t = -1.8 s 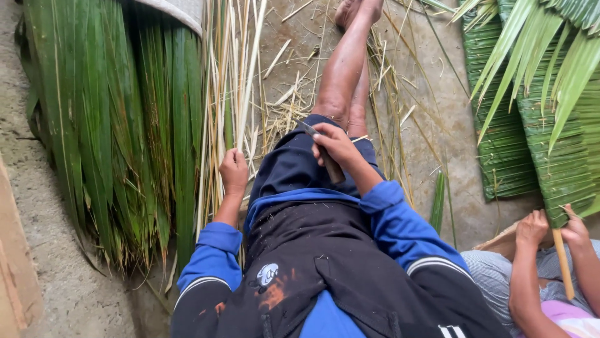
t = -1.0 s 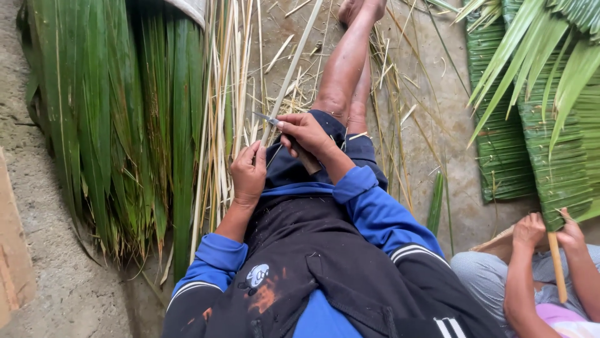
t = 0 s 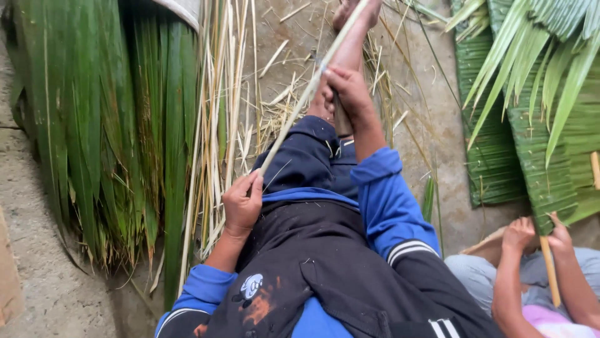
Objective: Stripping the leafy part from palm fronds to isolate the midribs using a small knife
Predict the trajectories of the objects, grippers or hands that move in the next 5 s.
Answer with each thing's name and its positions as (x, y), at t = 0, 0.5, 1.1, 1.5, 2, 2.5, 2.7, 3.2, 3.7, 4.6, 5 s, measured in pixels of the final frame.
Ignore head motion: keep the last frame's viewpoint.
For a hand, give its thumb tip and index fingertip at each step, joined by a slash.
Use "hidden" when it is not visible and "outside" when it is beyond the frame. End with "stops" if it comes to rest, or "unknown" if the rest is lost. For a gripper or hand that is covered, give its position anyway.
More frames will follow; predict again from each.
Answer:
small wooden-handled knife: (336, 99) (325, 100) (363, 75) (303, 132) (327, 112) (372, 85) (370, 89) (328, 125) (348, 96) (357, 76) (326, 101)
long green and pale palm stalk: (309, 90) (303, 92) (309, 115) (303, 82) (315, 99) (320, 121) (321, 119) (324, 84) (320, 106) (305, 128) (285, 129)
left hand: (259, 179)/(258, 171) (260, 180)/(258, 169) (234, 230)/(235, 220) (262, 149)/(272, 144) (265, 180)/(273, 185) (250, 220)/(256, 224) (254, 220)/(256, 222) (283, 151)/(287, 154) (269, 191)/(273, 195) (239, 238)/(246, 245) (271, 154)/(279, 161)
right hand: (328, 73)/(320, 72) (320, 81)/(313, 75) (363, 53)/(352, 49) (299, 115)/(295, 109) (325, 96)/(322, 90) (376, 58)/(366, 52) (372, 66)/(364, 58) (325, 106)/(323, 95) (347, 82)/(342, 72) (360, 55)/(355, 45) (318, 74)/(314, 65)

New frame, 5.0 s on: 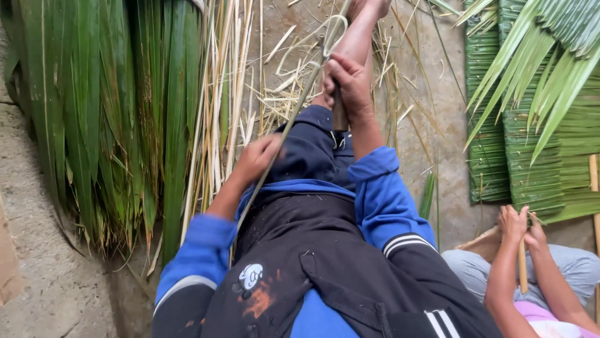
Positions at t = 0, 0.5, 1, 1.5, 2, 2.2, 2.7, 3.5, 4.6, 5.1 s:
small wooden-handled knife: (337, 92) (357, 79) (349, 64) (312, 95) (331, 83) (345, 88) (345, 92) (362, 84) (369, 85) (356, 84)
long green and pale palm stalk: (293, 117) (325, 89) (302, 93) (275, 84) (266, 88) (263, 151) (302, 133) (310, 133) (315, 135) (305, 136)
left hand: (278, 141)/(285, 149) (300, 129)/(306, 136) (277, 147)/(284, 147) (257, 133)/(260, 127) (265, 103)/(262, 100) (281, 97)/(290, 99) (304, 77)/(293, 63) (342, 153)/(352, 147) (357, 132)/(352, 133) (305, 89)/(326, 89)
right hand: (332, 63)/(328, 54) (360, 58)/(356, 50) (344, 33)/(336, 22) (301, 107)/(306, 99) (327, 92)/(331, 93) (334, 82)/(327, 87) (336, 84)/(328, 81) (349, 81)/(342, 76) (356, 77)/(352, 73) (350, 69)/(338, 69)

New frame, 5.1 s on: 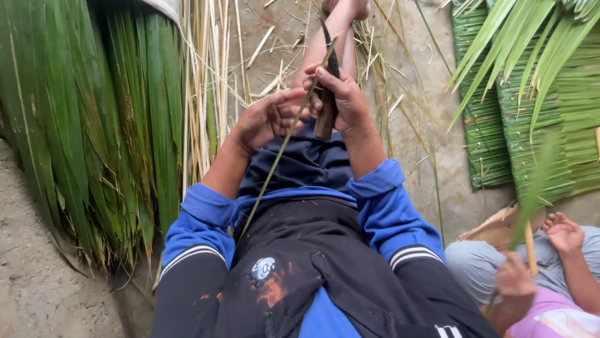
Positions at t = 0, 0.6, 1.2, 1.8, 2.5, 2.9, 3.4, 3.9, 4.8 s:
small wooden-handled knife: (330, 83) (304, 119) (337, 53) (345, 52) (348, 51) (351, 52) (356, 55) (347, 57) (345, 66)
long green and pale palm stalk: (286, 141) (277, 132) (288, 135) (294, 137) (296, 138) (297, 138) stops
left hand: (282, 93)/(303, 90) (288, 104)/(289, 95) (294, 126)/(306, 116) (298, 130)/(311, 121) (298, 131)/(311, 124) (299, 132)/(314, 125) (303, 134)/(317, 128) (302, 128)/(315, 122) (304, 128)/(317, 124)
right hand: (322, 68)/(310, 70) (306, 102)/(297, 110) (312, 65)/(325, 58) (325, 63)/(333, 64) (323, 60)/(332, 66) (328, 60)/(336, 66) (333, 62)/(343, 73) (325, 65)/(331, 69) (358, 50)/(340, 81)

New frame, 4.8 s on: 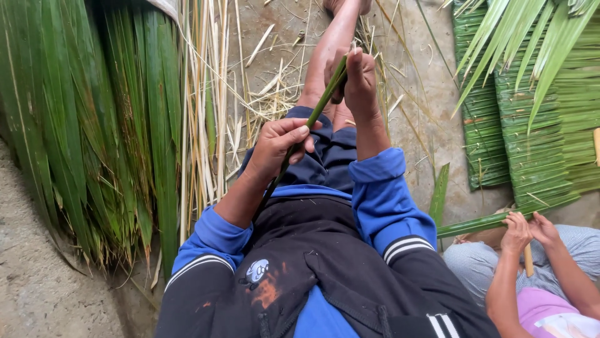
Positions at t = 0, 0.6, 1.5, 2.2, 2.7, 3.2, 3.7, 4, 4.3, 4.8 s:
small wooden-handled knife: (345, 68) (339, 67) (338, 77) (337, 82) (335, 66) (335, 62) (337, 70) (338, 73) (337, 74) (337, 68)
left hand: (304, 130)/(317, 126) (301, 127)/(314, 125) (305, 126)/(317, 122) (305, 127)/(316, 123) (286, 140)/(300, 143) (285, 137)/(299, 143) (289, 136)/(303, 143) stops
right hand: (358, 52)/(340, 83) (327, 79)/(334, 87) (316, 103)/(337, 83) (327, 99)/(345, 103) (316, 99)/(336, 84) (312, 95)/(336, 73) (318, 92)/(340, 82) (324, 90)/(342, 88) (323, 89)/(338, 91) (314, 108)/(333, 84)

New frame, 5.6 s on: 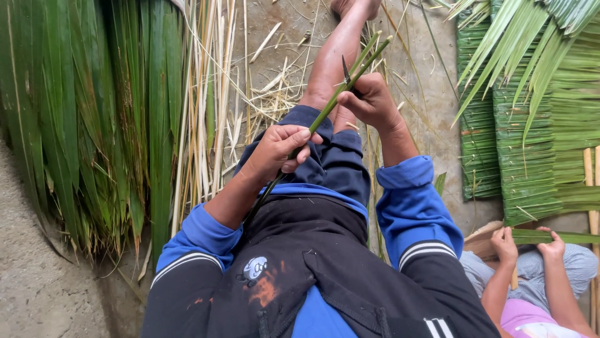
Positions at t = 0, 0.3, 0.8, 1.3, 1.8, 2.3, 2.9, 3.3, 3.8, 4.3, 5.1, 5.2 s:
small wooden-handled knife: (350, 81) (343, 84) (335, 90) (362, 44) (362, 52) (360, 65) (356, 73) (352, 82) (348, 81) (339, 95) (369, 53) (360, 59)
long green and pale palm stalk: (311, 130) (309, 127) (310, 127) (313, 112) (317, 115) (321, 114) stops
left hand: (305, 132)/(316, 138) (303, 129)/(314, 136) (303, 129)/(314, 135) (288, 147)/(301, 150) (291, 142)/(302, 154) (300, 136)/(311, 147) (302, 135)/(313, 146) (305, 132)/(316, 143) (303, 129)/(315, 140) (307, 128)/(317, 139) (301, 141)/(310, 160) (301, 140)/(309, 158)
right hand: (335, 96)/(357, 104) (320, 113)/(344, 94) (329, 98)/(340, 117) (359, 51)/(355, 71) (364, 55)/(358, 79) (342, 82)/(356, 80) (341, 85)/(355, 85) (365, 70)/(353, 106) (325, 106)/(346, 96) (349, 84)/(343, 118) (363, 63)/(355, 70) (353, 71)/(352, 72)

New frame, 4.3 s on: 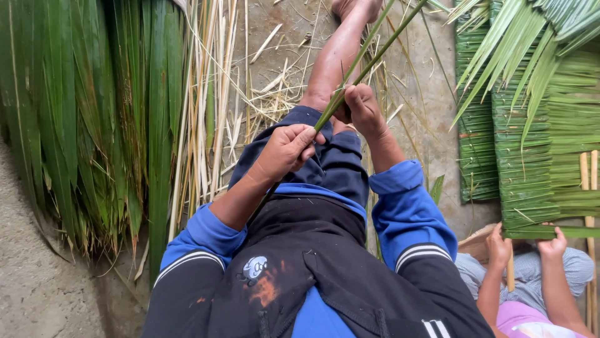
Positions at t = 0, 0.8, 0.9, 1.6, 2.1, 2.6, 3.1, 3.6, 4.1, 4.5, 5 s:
small wooden-handled knife: (343, 96) (374, 55) (364, 61) (362, 79) (358, 75) (352, 90) (354, 78) (345, 86) (347, 82) (366, 63) (365, 72)
left hand: (310, 128)/(320, 139) (305, 141)/(313, 160) (304, 140)/(312, 158) (308, 139)/(314, 157) (306, 136)/(313, 156) (307, 134)/(316, 154) (307, 132)/(316, 152) (309, 130)/(318, 149) (312, 128)/(321, 146) (303, 136)/(309, 154) (308, 138)/(311, 157)
right hand: (353, 85)/(346, 119) (367, 65)/(359, 71) (357, 72)/(356, 73) (377, 66)/(356, 93) (330, 103)/(352, 86) (361, 78)/(355, 107) (321, 119)/(347, 84) (340, 96)/(346, 107) (344, 90)/(349, 111) (342, 86)/(358, 78) (340, 99)/(359, 80)

